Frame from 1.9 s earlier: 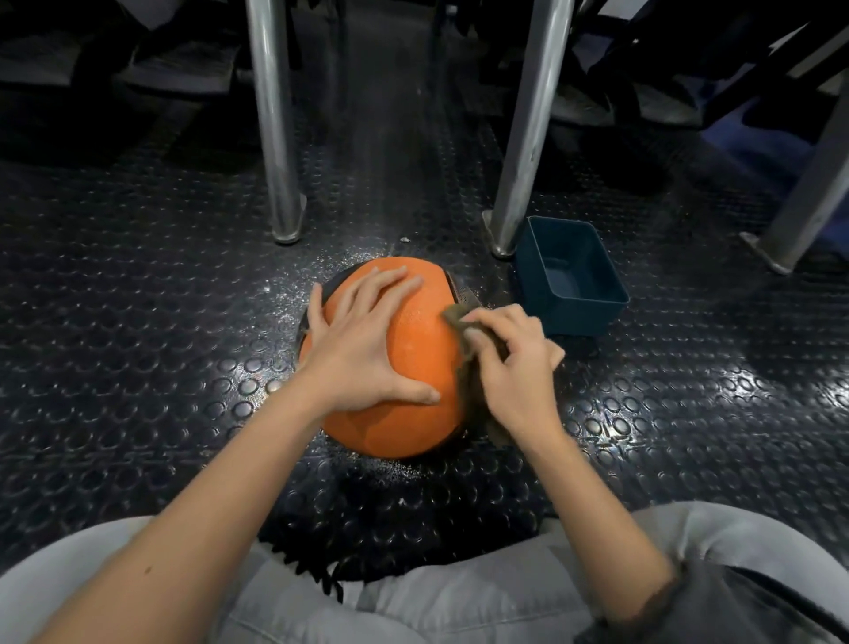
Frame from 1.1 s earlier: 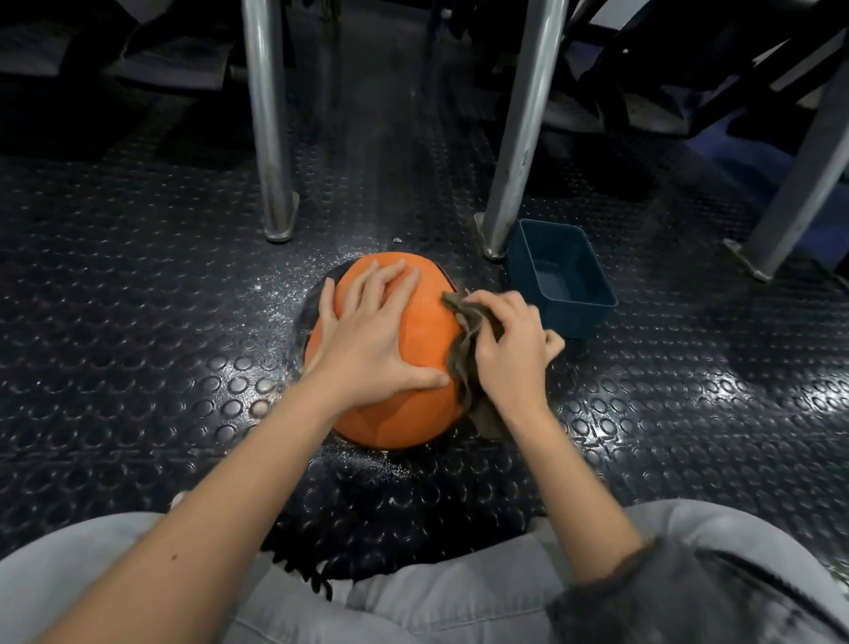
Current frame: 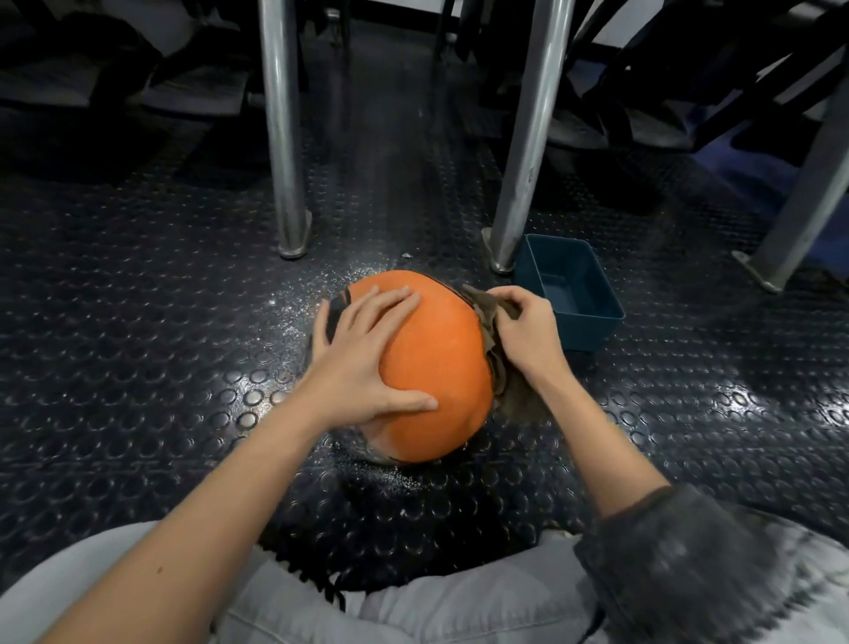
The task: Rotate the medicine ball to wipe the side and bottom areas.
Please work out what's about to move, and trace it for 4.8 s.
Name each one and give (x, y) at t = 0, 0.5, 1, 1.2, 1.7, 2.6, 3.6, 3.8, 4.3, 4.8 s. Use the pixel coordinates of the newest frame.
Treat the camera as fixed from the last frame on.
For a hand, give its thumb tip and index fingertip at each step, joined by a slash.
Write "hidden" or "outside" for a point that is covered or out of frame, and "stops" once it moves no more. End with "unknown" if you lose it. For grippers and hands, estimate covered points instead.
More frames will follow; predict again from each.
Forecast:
orange and black medicine ball: (405, 368) (401, 365) (401, 364) (400, 365) (402, 365) (420, 375) (421, 387) (418, 384) (420, 372) (424, 372)
olive green cloth: (507, 356) (505, 374) (495, 365) (460, 385) (462, 386) (524, 384) (504, 370) (511, 375) (472, 368) (492, 352)
left hand: (447, 407)/(427, 287) (453, 398)/(430, 283) (456, 395)/(429, 284) (451, 396)/(430, 288) (455, 399)/(429, 290) (456, 382)/(419, 278) (466, 393)/(408, 291) (463, 384)/(402, 286) (473, 403)/(432, 284) (481, 405)/(438, 289)
right hand: (488, 299)/(477, 292) (509, 321)/(490, 311) (497, 311)/(478, 303) (444, 339)/(433, 334) (449, 341)/(440, 336) (488, 332)/(484, 318) (497, 311)/(481, 300) (508, 316)/(495, 303) (466, 345)/(455, 311) (495, 323)/(477, 309)

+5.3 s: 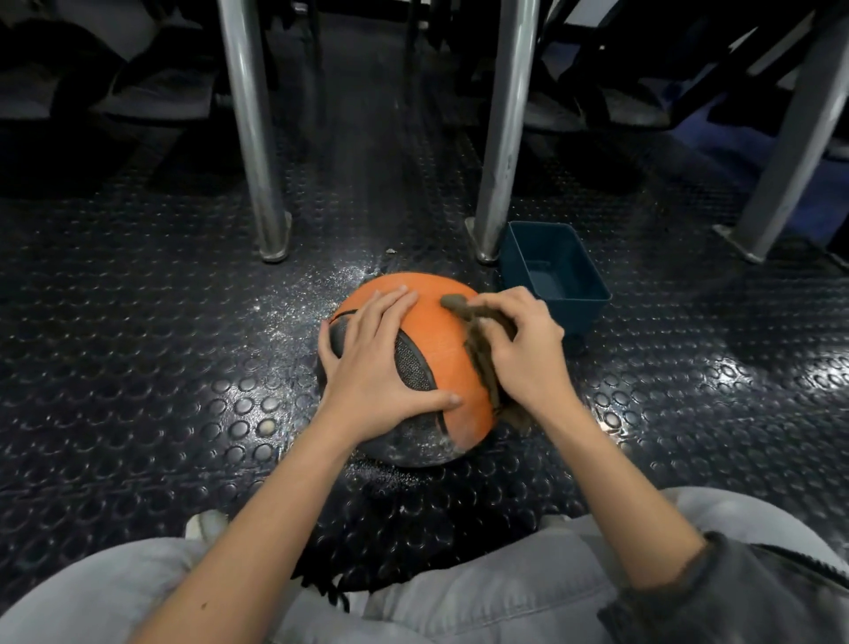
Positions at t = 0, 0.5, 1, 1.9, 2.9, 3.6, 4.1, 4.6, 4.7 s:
orange and black medicine ball: (411, 369) (414, 370) (413, 371) (413, 369) (420, 383) (416, 397) stops
olive green cloth: (486, 353) (486, 353) (508, 354) (463, 379) (449, 425) (462, 428) (468, 403) (481, 366) (471, 423)
left hand: (468, 400)/(420, 287) (471, 400)/(424, 284) (471, 409)/(423, 290) (462, 402)/(421, 291) (395, 304)/(400, 277) (394, 309)/(397, 289) (394, 319)/(401, 299) (414, 317)/(424, 298) (407, 314)/(420, 298)
right hand: (480, 314)/(461, 303) (491, 314)/(469, 297) (507, 308)/(483, 290) (465, 332)/(441, 321) (447, 391)/(436, 372) (470, 367)/(456, 351) (466, 340)/(446, 328) (469, 296)/(443, 287) (470, 348)/(447, 343)

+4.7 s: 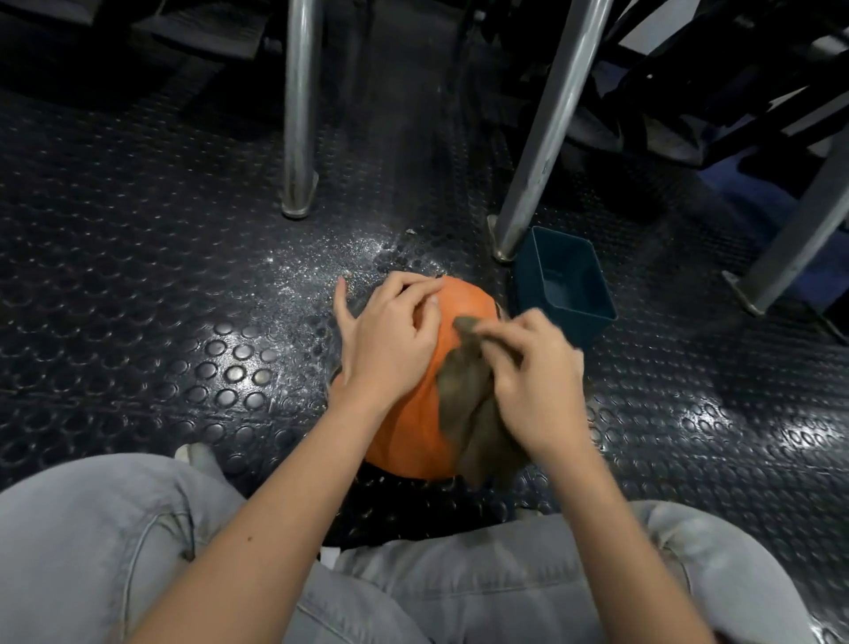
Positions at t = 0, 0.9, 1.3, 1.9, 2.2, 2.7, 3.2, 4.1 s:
orange and black medicine ball: (423, 377) (427, 384) (435, 391) (434, 371) (435, 378) (438, 372) (433, 370) (450, 372)
olive green cloth: (472, 405) (493, 341) (477, 443) (468, 361) (530, 352) (480, 391) (475, 370) (474, 378)
left hand: (431, 288)/(445, 276) (449, 314)/(456, 296) (460, 320)/(465, 292) (483, 387)/(436, 274) (498, 410)/(443, 284) (482, 393)/(443, 277) (474, 391)/(432, 276) (472, 363)/(448, 329)
right hand: (485, 333)/(464, 324) (490, 276)/(461, 266) (486, 381)/(466, 371) (479, 307)/(468, 300) (525, 297)/(507, 285) (474, 331)/(462, 323) (474, 316)/(460, 307) (520, 283)/(496, 278)

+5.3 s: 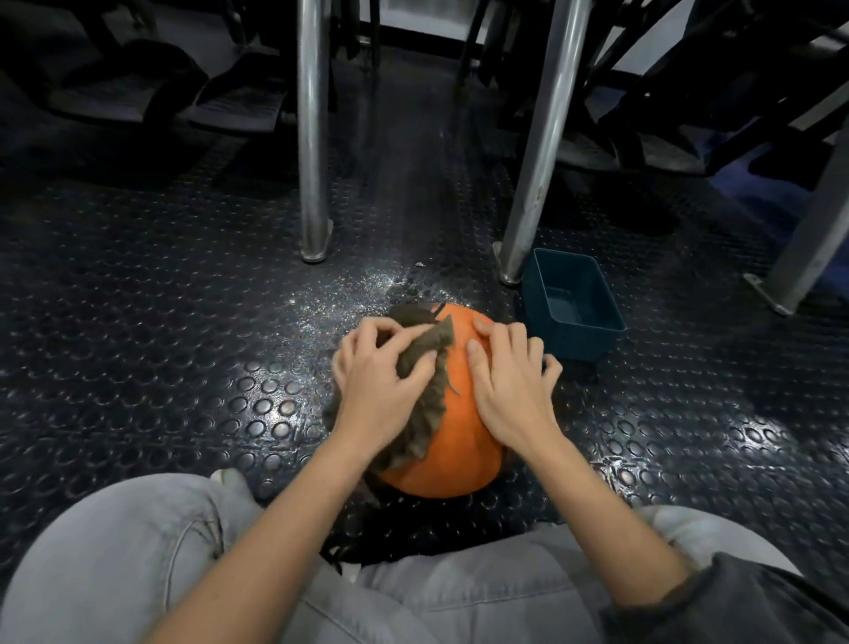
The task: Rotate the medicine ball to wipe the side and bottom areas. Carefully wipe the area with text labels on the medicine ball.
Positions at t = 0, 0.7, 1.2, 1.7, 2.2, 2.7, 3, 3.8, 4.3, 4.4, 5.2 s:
olive green cloth: (413, 394) (401, 357) (400, 364) (398, 369) (389, 388) (393, 396) (377, 380) (388, 409) (429, 411) (445, 412) (387, 399)
left hand: (433, 350)/(431, 326) (431, 297)/(429, 292) (430, 311)/(432, 307) (432, 318)/(436, 313) (417, 341)/(429, 335) (417, 353)/(432, 344) (403, 326)/(411, 320) (391, 347)/(398, 338) (423, 355)/(421, 338) (439, 360)/(434, 341) (390, 369)/(417, 354)
right hand: (469, 338)/(471, 321) (430, 406)/(454, 301) (423, 416)/(451, 303) (430, 421)/(453, 306) (426, 443)/(436, 308) (429, 450)/(435, 311) (425, 441)/(435, 311) (471, 441)/(457, 319) (502, 337)/(487, 307) (478, 334)/(481, 309) (458, 316)/(439, 302)

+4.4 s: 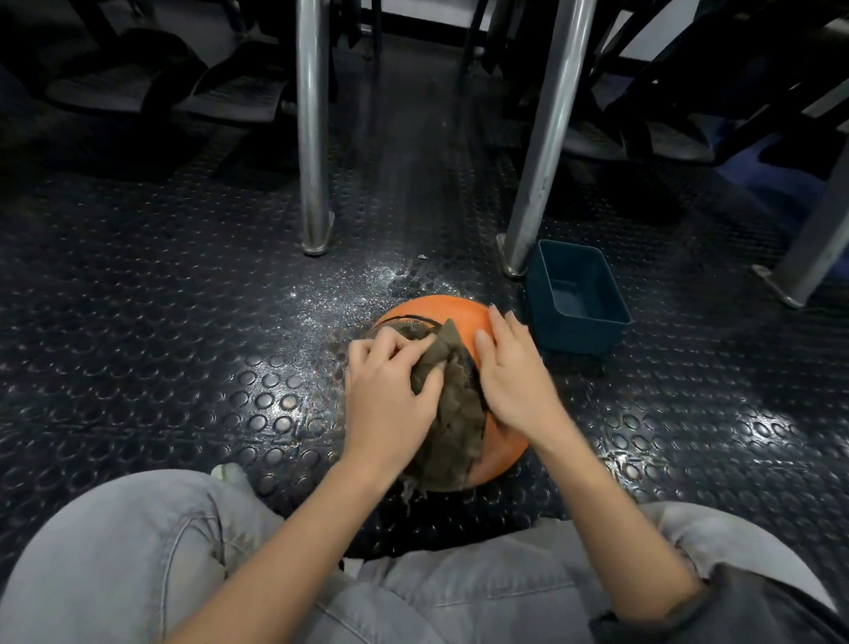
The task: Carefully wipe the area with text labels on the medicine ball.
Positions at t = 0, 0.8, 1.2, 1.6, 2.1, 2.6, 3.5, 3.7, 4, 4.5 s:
orange and black medicine ball: (443, 393) (443, 402) (448, 407) (447, 410) (451, 408) (448, 408) (449, 408) (450, 407) (448, 405) (457, 405)
olive green cloth: (447, 408) (389, 395) (398, 403) (408, 394) (422, 412) (420, 415) (426, 381) (398, 422) (417, 366) (411, 419)
left hand: (441, 355)/(437, 335) (392, 364)/(419, 349) (395, 386)/(427, 375) (429, 354)/(448, 342) (433, 380)/(448, 368) (428, 382)/(445, 368) (448, 338)/(466, 325) (407, 388)/(430, 375) (443, 318)/(457, 300) (422, 388)/(443, 369)
right hand: (482, 328)/(484, 302) (460, 310)/(442, 295) (466, 320)/(440, 303) (472, 321)/(443, 307) (475, 318)/(446, 306) (472, 316)/(443, 305) (480, 320)/(451, 312) (471, 314)/(444, 304) (478, 316)/(455, 307) (468, 298)/(459, 291)

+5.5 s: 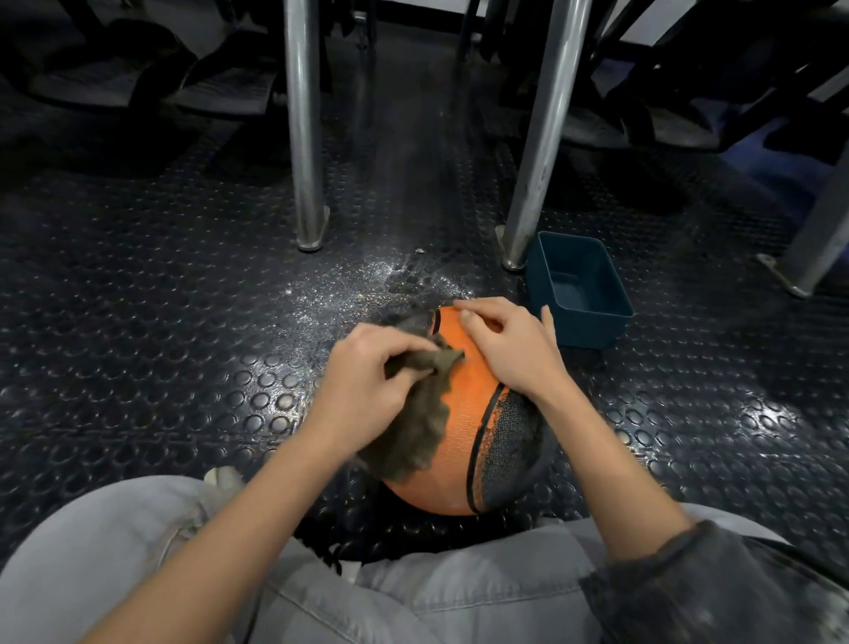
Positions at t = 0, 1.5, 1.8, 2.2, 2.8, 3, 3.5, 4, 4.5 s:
orange and black medicine ball: (458, 410) (443, 407) (442, 406) (438, 409) (426, 407) (411, 400) (410, 392) (409, 389) (413, 402)
olive green cloth: (415, 409) (386, 400) (391, 394) (385, 446) (377, 434) (369, 430) (367, 378) (380, 404) (383, 395)
left hand: (422, 368)/(438, 352) (390, 361)/(413, 344) (398, 347)/(427, 332) (398, 409)/(419, 397) (384, 393)/(402, 376) (369, 381)/(381, 365) (379, 330)/(399, 310) (388, 371)/(411, 354) (388, 336)/(396, 315)
right hand: (465, 302)/(449, 298) (452, 307)/(428, 292) (451, 308)/(427, 296) (439, 307)/(408, 300) (423, 308)/(428, 267) (438, 372)/(494, 337) (420, 347)/(472, 303) (422, 334)/(450, 292) (435, 355)/(476, 287)

